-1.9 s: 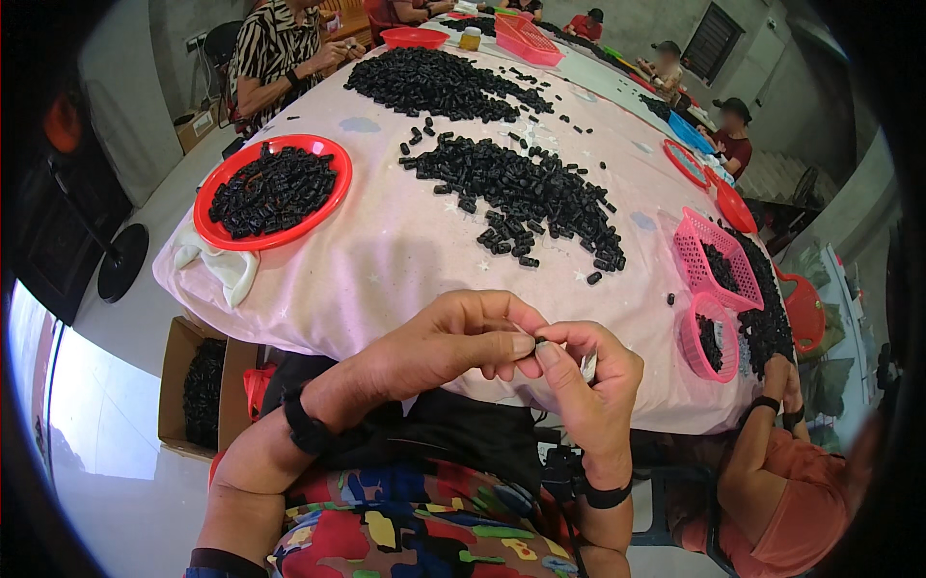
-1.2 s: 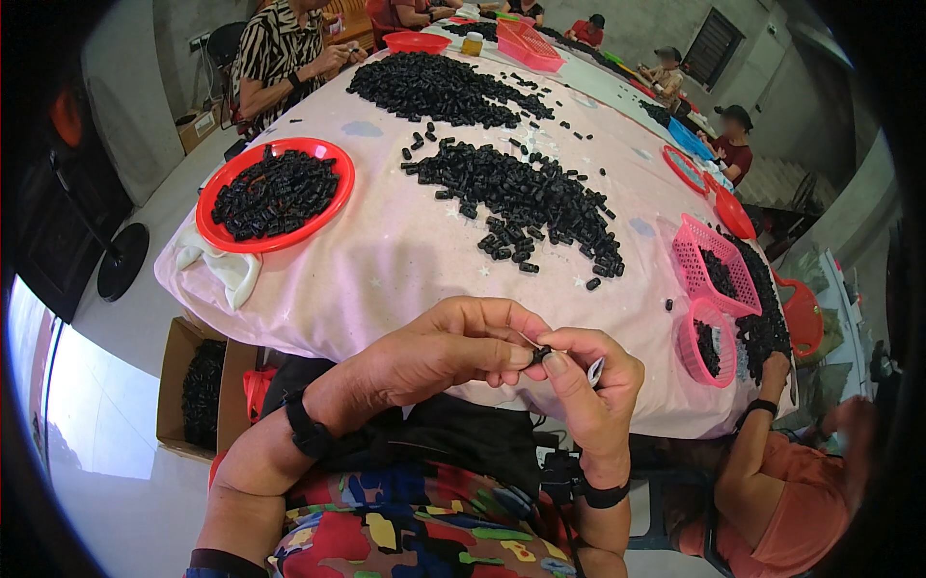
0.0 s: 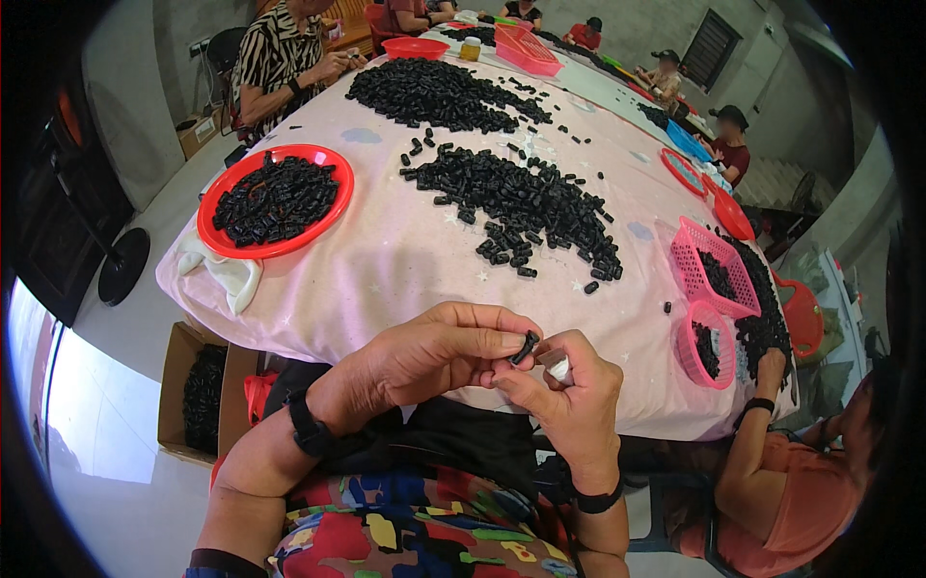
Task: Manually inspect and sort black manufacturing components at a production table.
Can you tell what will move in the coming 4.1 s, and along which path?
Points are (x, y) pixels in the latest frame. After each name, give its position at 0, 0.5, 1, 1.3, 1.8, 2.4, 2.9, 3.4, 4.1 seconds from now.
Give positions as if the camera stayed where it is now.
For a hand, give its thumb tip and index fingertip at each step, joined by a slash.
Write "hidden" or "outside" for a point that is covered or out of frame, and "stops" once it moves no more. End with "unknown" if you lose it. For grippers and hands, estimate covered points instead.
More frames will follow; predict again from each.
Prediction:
small blade with white-wrapped handle: (558, 370) (556, 367) (555, 366) (553, 369) (549, 366) (554, 364) (574, 370) (582, 366) (566, 388)
right hand: (497, 376)/(540, 361) (499, 371)/(546, 362) (495, 374)/(548, 366) (499, 366)/(543, 364) (491, 376)/(540, 364) (496, 373)/(544, 365) (532, 350)/(548, 338) (543, 346)/(553, 334) (522, 358)/(540, 330)

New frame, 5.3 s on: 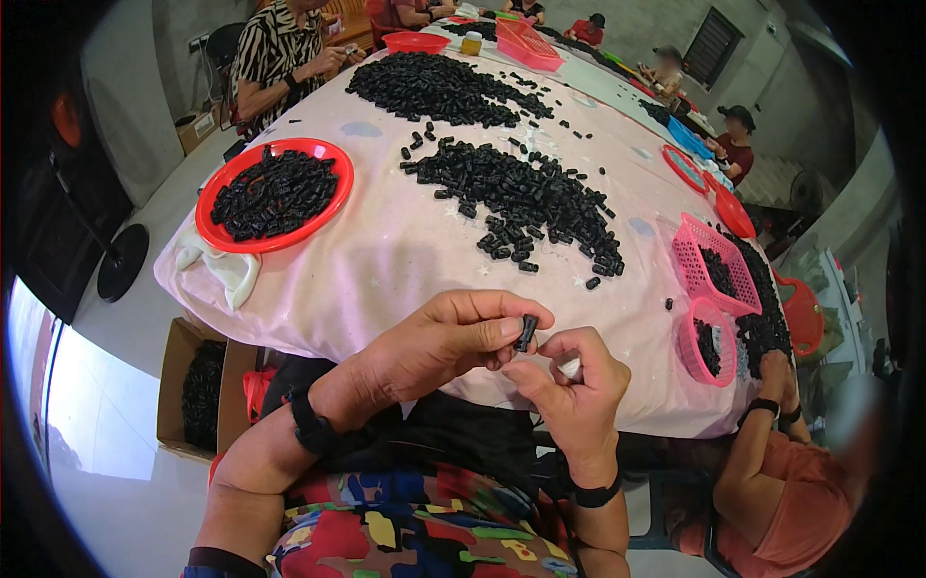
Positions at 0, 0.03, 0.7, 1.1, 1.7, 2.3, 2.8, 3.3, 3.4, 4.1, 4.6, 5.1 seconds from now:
small black plastic component: (525, 332) (527, 331) (530, 343) (530, 343) (530, 341) (528, 339) (528, 336) (523, 340) (521, 342) (531, 342) (538, 354) (535, 340)
small blade with white-wrapped handle: (570, 368) (567, 366) (559, 357) (559, 359) (558, 357) (555, 353) (552, 354) (571, 366) (572, 365) (580, 368) (598, 367) (581, 377)
left hand: (518, 325)/(545, 323) (518, 326)/(546, 325) (528, 335)/(550, 334) (527, 336)/(549, 333) (525, 334)/(544, 334) (521, 330)/(539, 330) (520, 328)/(538, 328) (518, 327)/(536, 321) (518, 329)/(536, 323) (521, 347)/(538, 338) (522, 346)/(543, 338) (520, 331)/(540, 332)
right hand: (507, 367)/(551, 352) (503, 369)/(549, 352) (498, 370)/(545, 354) (497, 366)/(544, 353) (497, 364)/(543, 351) (498, 358)/(540, 351) (498, 355)/(540, 351) (531, 351)/(537, 324) (530, 354)/(532, 327) (537, 353)/(537, 331) (554, 355)/(551, 334) (530, 359)/(547, 318)

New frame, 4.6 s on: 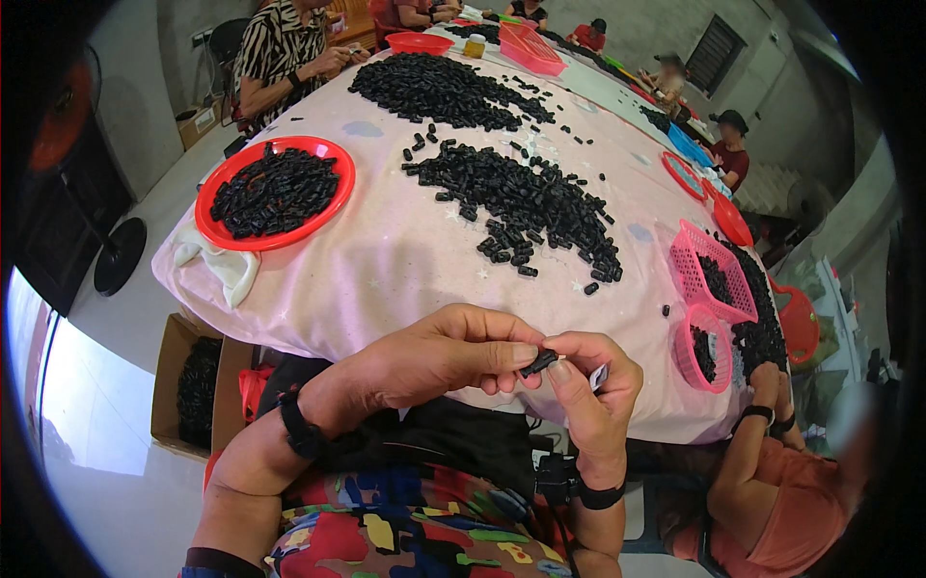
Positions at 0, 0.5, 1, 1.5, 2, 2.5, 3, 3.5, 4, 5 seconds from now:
small black plastic component: (538, 363) (536, 349) (538, 350) (539, 354) (537, 355) (538, 354) (537, 352) (533, 360) (547, 353) (558, 351)
small blade with white-wrapped handle: (598, 376) (581, 386) (569, 373) (565, 369) (563, 370) (565, 371) (562, 372) (588, 381) (581, 377) (609, 386)
left hand: (523, 354)/(543, 347) (521, 340)/(541, 340) (526, 344)/(546, 344) (527, 353)/(543, 351) (531, 347)/(546, 351) (527, 351)/(540, 353) (530, 349)/(541, 352) (525, 347)/(544, 353) (533, 354)/(541, 368) (540, 359)/(563, 341)
right hand: (555, 364)/(552, 344) (531, 368)/(549, 327) (505, 378)/(549, 360) (502, 378)/(550, 363) (500, 377)/(551, 366) (504, 375)/(559, 367) (502, 374)/(556, 367) (550, 364)/(552, 336) (542, 362)/(546, 342) (566, 368)/(576, 344)

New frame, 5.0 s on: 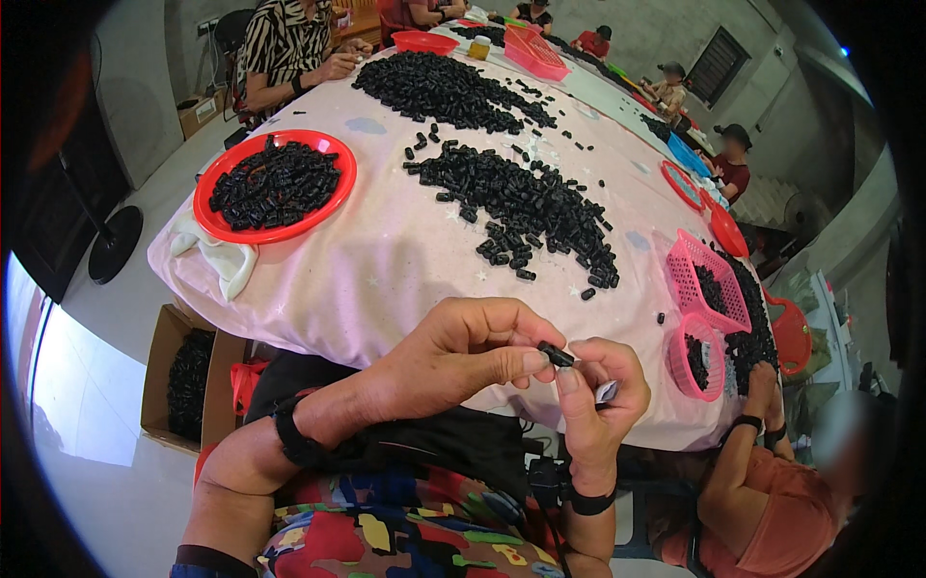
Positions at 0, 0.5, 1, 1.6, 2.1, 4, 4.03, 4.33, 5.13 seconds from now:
small black plastic component: (557, 355) (539, 335) hidden hidden hidden hidden hidden hidden hidden
small black plastic component: (587, 293) (587, 293) (582, 296) (567, 290) (540, 336) (546, 366) (546, 367) (537, 369) (533, 368)
small blade with white-wrapped handle: (606, 392) (578, 396) (600, 293) (594, 294) (594, 364) (601, 398) (603, 397) (598, 387) (596, 386)
left hand: (539, 363)/(562, 345) (523, 331)/(538, 321) (287, 155)/(303, 154) (382, 188)/(399, 186) (527, 322)/(535, 326) (530, 354)/(545, 352) stops
right hand: (563, 372)/(575, 349) (546, 365)/(552, 352) (590, 292)/(602, 295) (580, 298)/(581, 298) (551, 351)/(551, 333) (554, 378)/(563, 355) (554, 378)/(564, 355) (550, 372)/(555, 350) (553, 365)/(556, 346)

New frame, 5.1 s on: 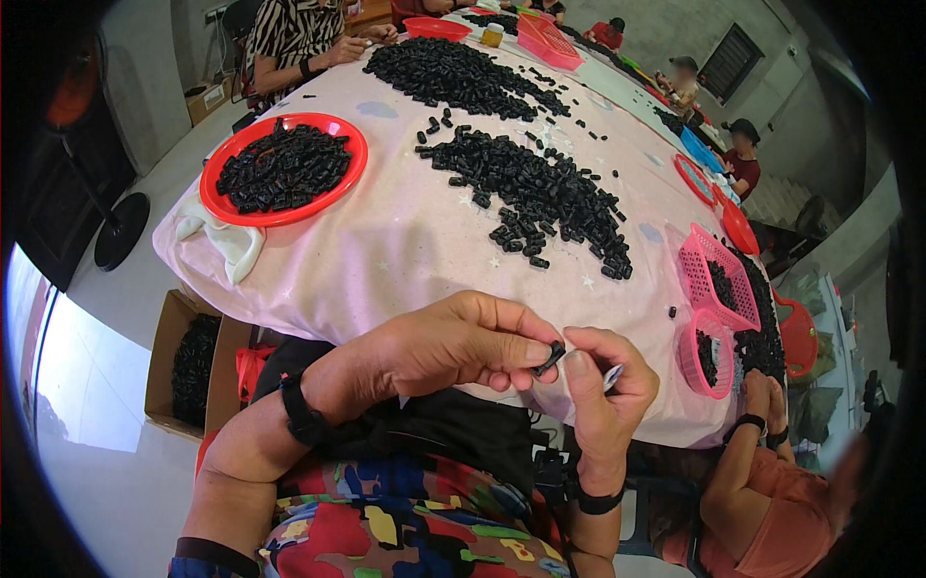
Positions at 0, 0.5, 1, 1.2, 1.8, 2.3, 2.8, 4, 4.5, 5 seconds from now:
small black plastic component: (548, 358) (546, 350) (544, 353) (544, 354) (543, 355) (544, 354) (543, 354) (539, 350) (555, 331) (542, 342)
small blade with white-wrapped handle: (611, 379) (579, 372) (576, 371) (577, 370) (575, 370) (574, 371) (574, 369) (588, 388) (596, 383) (577, 372)
left hand: (540, 348)/(556, 345) (541, 337)/(557, 337) (534, 347)/(551, 343) (534, 348)/(552, 344) (533, 346)/(551, 345) (535, 348)/(551, 346) (535, 350)/(549, 345) (539, 336)/(548, 337) (536, 322)/(551, 328) (541, 324)/(553, 340)
right hand: (568, 356)/(571, 336) (516, 375)/(552, 363) (511, 379)/(561, 356) (509, 380)/(563, 357) (507, 381)/(567, 361) (507, 377)/(563, 365) (508, 380)/(567, 365) (541, 360)/(563, 338) (551, 352)/(569, 336) (518, 370)/(556, 359)

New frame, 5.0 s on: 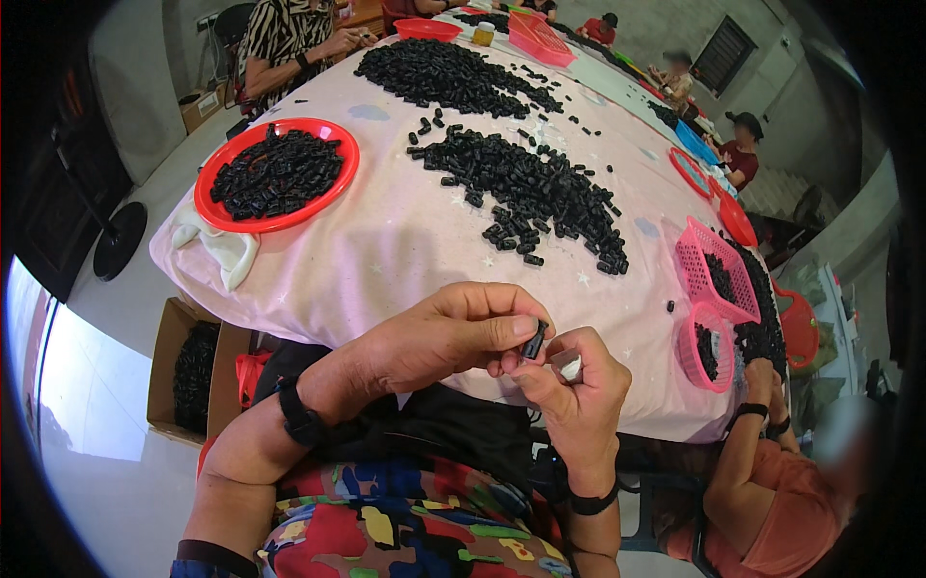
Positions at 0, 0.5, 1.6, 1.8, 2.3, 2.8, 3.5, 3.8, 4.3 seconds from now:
left hand: (532, 322)/(545, 337) (535, 334)/(549, 346) (535, 341)/(545, 347) (532, 341)/(545, 343) (532, 343)/(544, 345) (538, 340)/(549, 342) (531, 347)/(544, 345) stops

